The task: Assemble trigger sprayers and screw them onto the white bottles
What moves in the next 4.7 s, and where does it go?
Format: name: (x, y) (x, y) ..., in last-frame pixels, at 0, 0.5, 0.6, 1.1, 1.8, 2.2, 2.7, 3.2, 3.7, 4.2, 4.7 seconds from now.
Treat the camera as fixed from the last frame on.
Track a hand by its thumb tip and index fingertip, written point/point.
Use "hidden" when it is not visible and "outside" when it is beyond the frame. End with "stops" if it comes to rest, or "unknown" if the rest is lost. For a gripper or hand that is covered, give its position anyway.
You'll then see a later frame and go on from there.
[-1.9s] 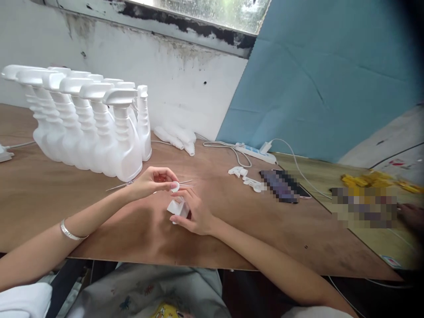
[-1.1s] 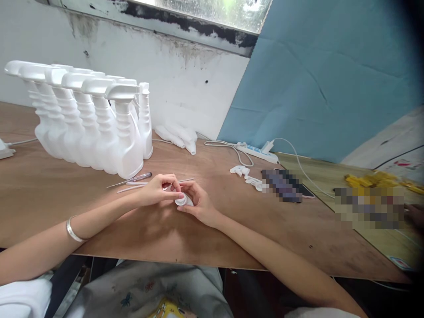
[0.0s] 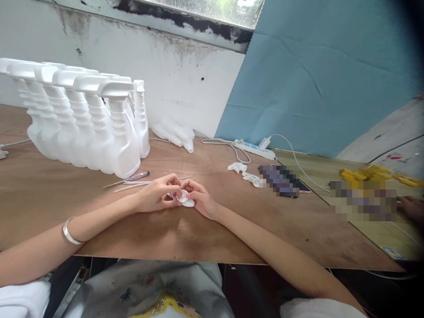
white trigger sprayer head: (186, 201) (187, 201) (188, 202) (188, 202) (188, 203) (187, 202) (185, 200) (182, 203) (182, 203) (179, 202) (175, 201)
left hand: (181, 202)/(182, 200) (179, 202)/(187, 202) (179, 202)/(187, 203) (180, 203)/(187, 203) (181, 202)/(188, 203) (182, 202)/(187, 202) (181, 201)/(183, 196) (179, 204)/(180, 200) (179, 205)/(183, 198) (178, 202)/(182, 197) (164, 178)/(160, 182)
right hand: (187, 198)/(183, 189) (187, 199)/(186, 190) (186, 200)/(186, 191) (185, 199)/(186, 190) (185, 201)/(187, 191) (184, 198)/(188, 190) (186, 193)/(185, 189) (182, 210)/(180, 191) (185, 208)/(177, 193) (181, 207)/(175, 193) (183, 209)/(174, 190)

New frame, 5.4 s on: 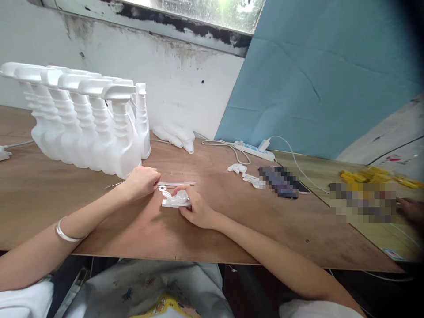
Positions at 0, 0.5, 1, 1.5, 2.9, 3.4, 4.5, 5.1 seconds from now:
thin translucent dip tube: hidden (180, 145) (167, 156) (159, 154) (170, 143) (176, 140) (193, 147) (195, 153)
left hand: (156, 182)/(153, 187) (168, 170)/(166, 171) (174, 180)/(170, 177) (175, 177)/(173, 175) (183, 189)/(180, 189) (183, 188)/(177, 188) (185, 192)/(180, 195) (187, 195)/(179, 200)
right hand: (185, 208)/(175, 196) (182, 208)/(175, 195) (181, 208)/(175, 196) (177, 206)/(176, 189) (177, 206)/(176, 192) (177, 207)/(176, 193) (174, 208)/(179, 191) (174, 210)/(177, 194)

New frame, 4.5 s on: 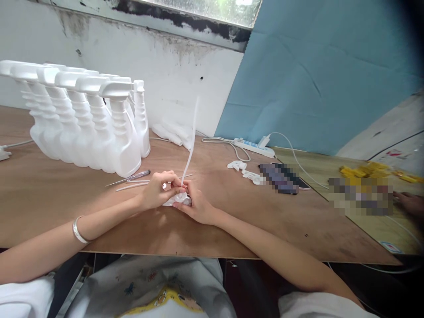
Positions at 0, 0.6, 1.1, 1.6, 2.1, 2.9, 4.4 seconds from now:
thin translucent dip tube: (193, 144) (195, 150) (182, 155) (196, 147) (200, 152) (204, 149) (200, 145)
left hand: (185, 189)/(180, 192) (187, 192)/(179, 197) (185, 193)/(178, 198) (185, 190)/(183, 191) (187, 193)/(178, 195) (188, 200)/(186, 196) (184, 201)/(182, 196)
right hand: (175, 204)/(179, 188) (174, 207)/(178, 191) (174, 207)/(177, 190) (175, 205)/(177, 189) (174, 207)/(177, 190) (177, 213)/(175, 190) (200, 157)/(202, 154)

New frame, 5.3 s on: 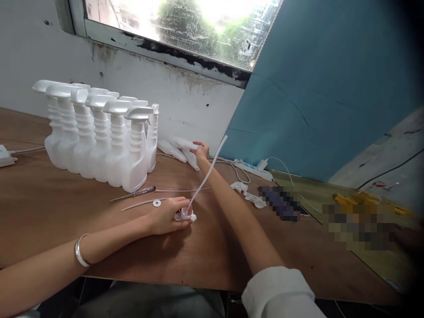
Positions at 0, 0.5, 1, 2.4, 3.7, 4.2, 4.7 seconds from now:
white trigger sprayer head: (185, 216) (185, 215) (185, 215) (186, 215) (178, 199) (179, 214) (179, 213)
white plastic bottle: (185, 144) (193, 141) (204, 137) hidden (241, 181) (225, 180) (222, 180)
left hand: (191, 222)/(189, 218) (190, 222)/(188, 217) (190, 222)/(189, 217) (190, 221)/(188, 216) (190, 204)/(183, 196) (190, 205)/(186, 208) (193, 214)/(182, 205)

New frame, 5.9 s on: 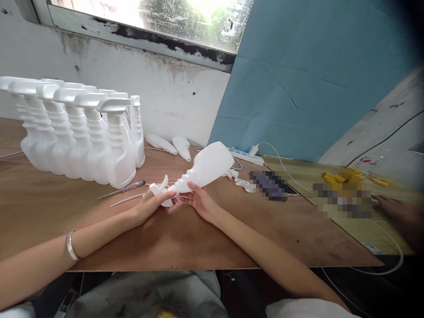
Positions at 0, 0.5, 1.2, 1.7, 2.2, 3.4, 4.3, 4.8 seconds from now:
white trigger sprayer head: (161, 193) (156, 189) (147, 178) (149, 176) (155, 188) (152, 180) (154, 179) (155, 183)
white plastic bottle: (206, 167) (205, 160) (200, 169) stops
left hand: (177, 191)/(175, 198) (168, 182)/(171, 188) (159, 171)/(160, 176) (165, 174)/(159, 181) (171, 191)/(163, 186) (161, 172)/(168, 186) (169, 180)/(163, 193) (168, 188)/(160, 200)
right hand: (189, 184)/(184, 181) (211, 172)/(209, 161) (213, 175)/(217, 157) (217, 169)/(216, 161) (218, 169)/(214, 164) (217, 168)/(220, 161) (217, 167)/(215, 165) (218, 168)/(216, 166)

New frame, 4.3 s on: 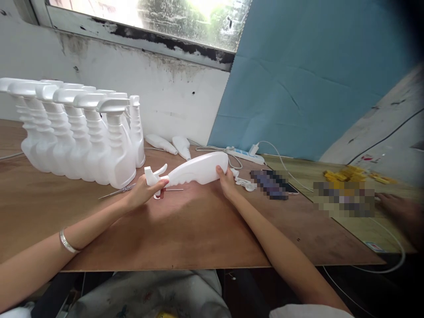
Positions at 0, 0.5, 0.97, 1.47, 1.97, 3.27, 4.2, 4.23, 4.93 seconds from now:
white trigger sprayer head: (154, 178) (155, 183) (160, 193) (164, 196) (193, 195) (244, 126) (231, 120) (228, 119) hidden
white plastic bottle: (199, 170) (201, 170) (198, 172) (216, 186) (221, 182) (231, 166) (216, 157) (213, 156) hidden
left hand: (169, 179)/(163, 193) (168, 187)/(160, 200) (172, 193)/(166, 195) (178, 202)/(167, 212) (177, 222)/(176, 222) (172, 223)/(175, 224) stops
right hand: (217, 166)/(215, 165) (218, 167)/(216, 165) (213, 170)/(225, 154) (182, 197)/(175, 188) (195, 192)/(197, 177) (226, 148)/(238, 142) (211, 151)/(226, 148) (209, 150)/(223, 147) unknown

